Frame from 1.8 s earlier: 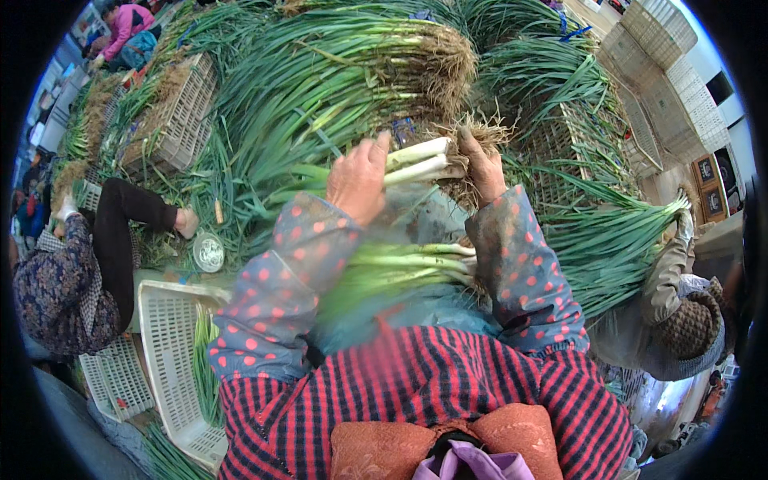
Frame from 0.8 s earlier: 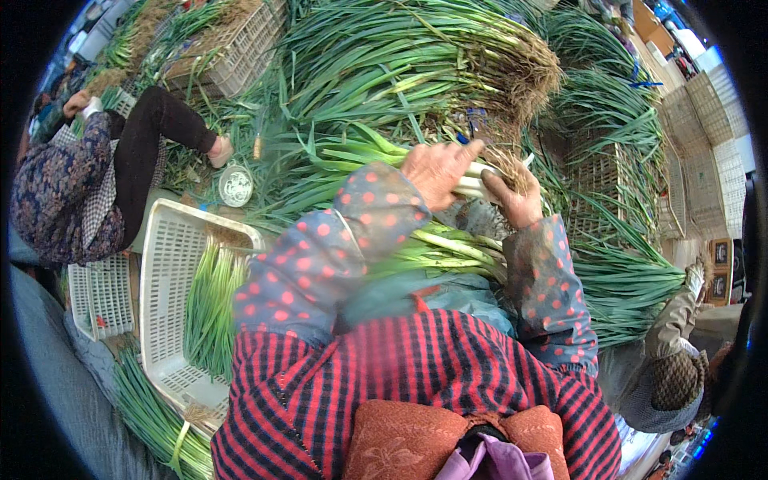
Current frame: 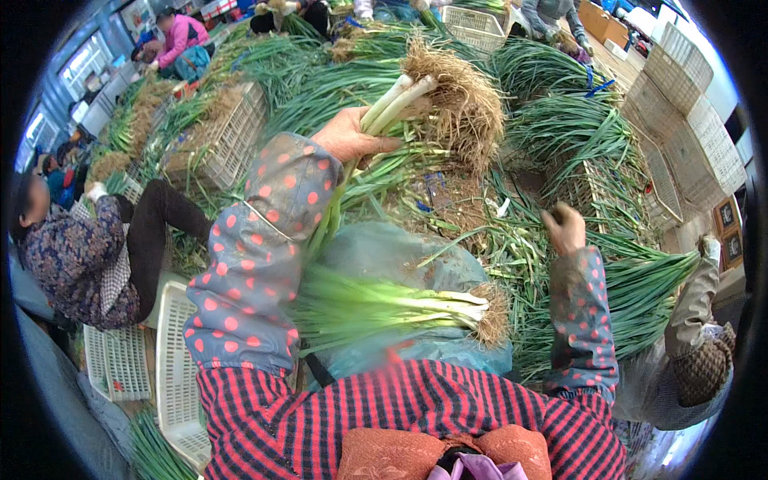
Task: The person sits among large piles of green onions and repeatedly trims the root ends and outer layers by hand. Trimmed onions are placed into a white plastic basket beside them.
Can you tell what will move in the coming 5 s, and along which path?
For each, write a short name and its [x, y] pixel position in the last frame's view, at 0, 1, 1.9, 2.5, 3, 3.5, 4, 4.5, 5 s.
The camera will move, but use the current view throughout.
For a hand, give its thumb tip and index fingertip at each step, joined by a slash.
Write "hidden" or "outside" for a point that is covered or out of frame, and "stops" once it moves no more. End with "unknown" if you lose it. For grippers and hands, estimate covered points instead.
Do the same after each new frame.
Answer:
bunch of thick green onions: [360, 138] [399, 162] [387, 180] [393, 164] [363, 160] [425, 159] [404, 159] [188, 224] [114, 334]
left hand: [397, 149]/[389, 138] [438, 164]/[432, 161] [435, 173]/[439, 165] [442, 146]/[427, 134] [414, 140]/[403, 134] [438, 177]/[426, 157] [424, 172]/[424, 146] [140, 108]/[116, 115] unknown
right hand: [542, 216]/[549, 212] [511, 173]/[511, 156] [471, 162]/[471, 143] [403, 175]/[406, 167] [489, 214]/[492, 201] [462, 166]/[470, 142] [505, 186]/[508, 156] [409, 254]/[406, 257] [421, 333]/[391, 285]

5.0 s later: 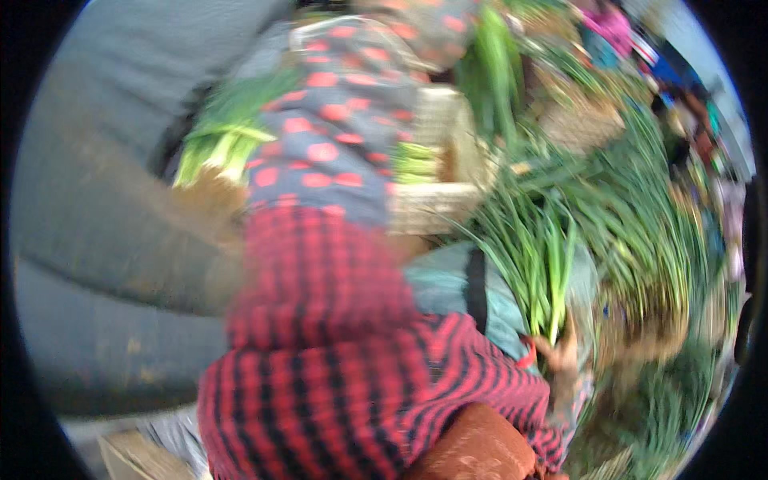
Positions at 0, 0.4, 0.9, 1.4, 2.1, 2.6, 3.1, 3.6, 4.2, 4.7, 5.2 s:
bunch of thick green onions: [494, 54] [462, 58] [555, 74] [351, 90] [224, 140] [232, 129] hidden hidden hidden hidden hidden
bunch of thin peeled green onions: [536, 270] [536, 270] [536, 270] [536, 270] [536, 270] [536, 270] [536, 270] [546, 336] [539, 334] [533, 333] [549, 347]
left hand: outside [563, 80]/[549, 64] [565, 1]/outside outside [235, 148]/[241, 138] [254, 145]/[258, 138] [561, 270]/[575, 270] [561, 322]/[567, 324] [548, 340]/[550, 325] [536, 349]/[530, 335] [541, 367]/[537, 363]
right hand: [537, 343]/[561, 306] [557, 339]/[562, 327] [536, 347]/[553, 330] [541, 335]/[550, 315] [549, 341]/[558, 324] [558, 347]/[567, 328] [558, 398]/[562, 395] [552, 392]/[555, 391] [527, 395]/[552, 394] [543, 384]/[551, 381] [576, 394]/[578, 385]

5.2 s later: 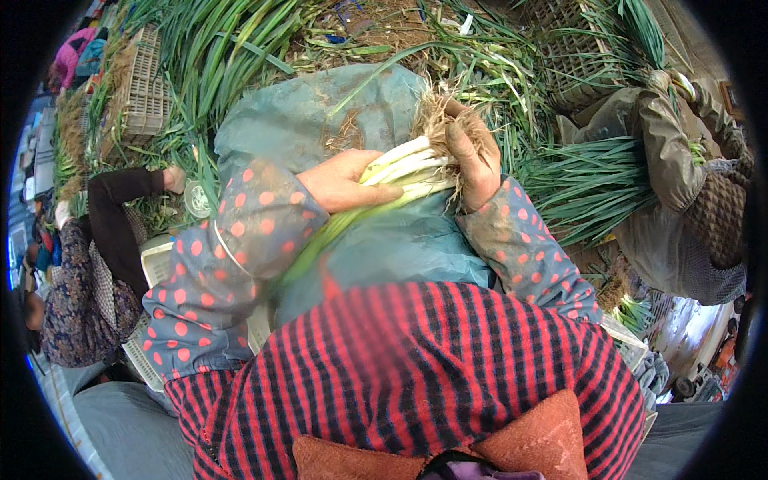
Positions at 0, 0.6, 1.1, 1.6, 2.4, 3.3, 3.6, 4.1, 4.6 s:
bunch of thin peeled green onions: [366, 192] [352, 206] [358, 177] stops
large bundle of unpeeled green onions: [234, 48] [234, 48] [234, 48] outside outside outside outside [233, 7] [240, 8]
left hand: [398, 200]/[400, 180] [444, 203]/[421, 194] [333, 64]/[341, 51] [366, 83]/[367, 77] [384, 92]/[379, 91] [383, 71]/[376, 74] [382, 67]/[379, 62] [391, 83]/[380, 76] [378, 59]/[382, 61]
right hand: [452, 130]/[441, 108] [455, 181]/[458, 157] [433, 20]/[436, 13] outside outside [327, 17]/outside outside [254, 31]/[252, 11] [280, 10]/outside

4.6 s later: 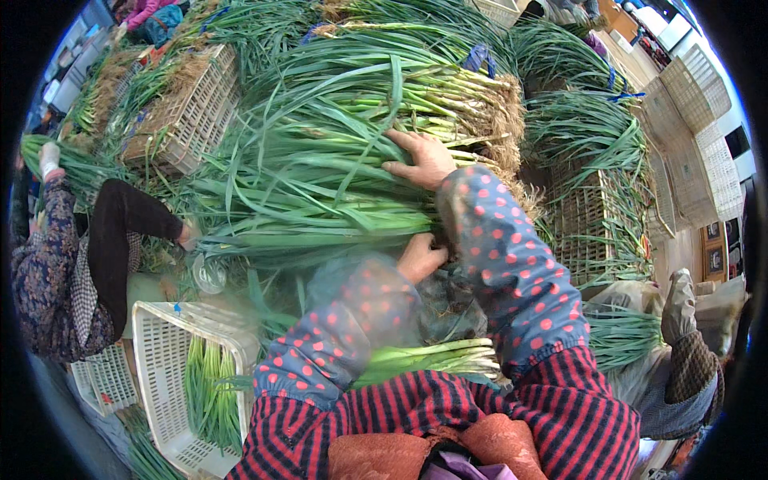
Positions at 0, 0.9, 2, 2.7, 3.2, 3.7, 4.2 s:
large bundle of unpeeled green onions: [372, 150] [440, 148] stops
small handful of green onions: hidden [415, 233] [470, 228] [457, 195] [469, 226] [463, 193] [485, 212]
left hand: [447, 245]/[445, 242] [435, 255]/[434, 270] [486, 239]/[478, 219] [445, 209]/[436, 193] [477, 241]/[473, 224] [464, 196]/[458, 209] [482, 222]/[488, 203]
right hand: [393, 162]/[395, 131] [474, 234]/[482, 218] [535, 233]/[536, 224] [578, 217]/[584, 216] [563, 214]/[562, 212] [546, 221]/[551, 205] [536, 196]/[529, 212]

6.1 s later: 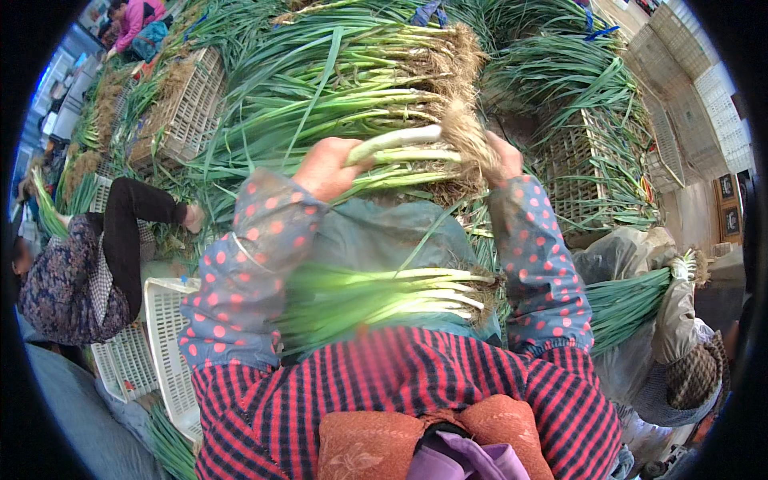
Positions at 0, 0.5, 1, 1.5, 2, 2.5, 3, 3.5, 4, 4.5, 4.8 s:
small handful of green onions: [354, 154] [339, 129] [373, 151] [357, 139] [359, 148] [335, 149] [289, 126] [371, 143] [390, 174] [343, 114] [358, 124]
left hand: [372, 163]/[370, 158] [357, 142]/[355, 154] [396, 149]/[395, 154] [377, 147]/[373, 164] [384, 154]/[379, 169] [348, 159]/[346, 162] [308, 122]/[307, 134] [372, 155]/[368, 153] [374, 174]/[390, 161] [357, 119]/[356, 123] [367, 133]/[363, 107]
right hand: [473, 142]/[473, 138] [491, 126]/[487, 121] [509, 112]/[501, 114] [467, 141]/[473, 119] [510, 113]/[507, 123] [496, 128]/[501, 135] [431, 145]/[430, 131] [417, 152]/[421, 130] [459, 153]/[462, 148] [480, 120]/[479, 126] [379, 119]/[383, 107]

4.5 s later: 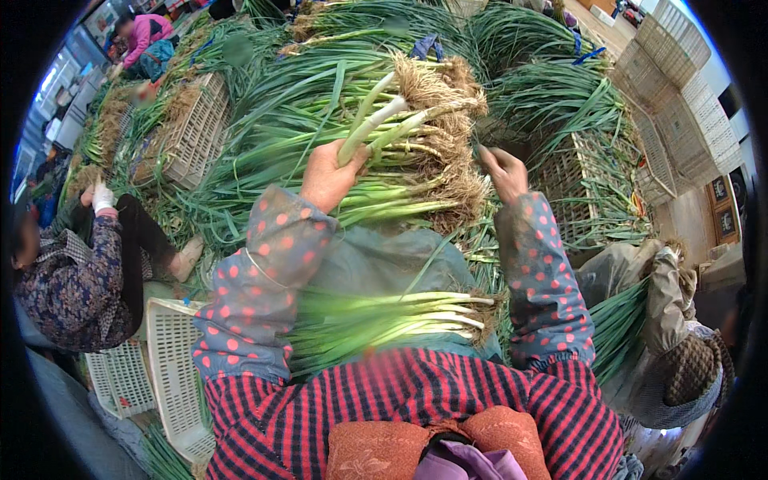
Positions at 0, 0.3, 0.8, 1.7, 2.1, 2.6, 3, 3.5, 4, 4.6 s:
small handful of green onions: [354, 146] [369, 157] [355, 164] [359, 176] [356, 177] [352, 196] [348, 226] [374, 230] [297, 174] [355, 180]
left hand: [367, 152]/[366, 155] [377, 165]/[373, 141] [369, 169]/[371, 168] [375, 186]/[376, 184] [369, 185]/[369, 190] [356, 202]/[362, 187] [346, 223]/[367, 204] [385, 238]/[385, 219] [313, 181]/[306, 181] [364, 185]/[363, 169]
right hand: [478, 150]/[478, 157] [388, 152]/[391, 141] [550, 146]/[550, 131] [459, 183]/[463, 178] [493, 143]/[486, 141] [494, 179]/[497, 143] [469, 200]/[466, 187] [465, 186]/[465, 175] [422, 183]/[420, 169] [477, 142]/[480, 141]

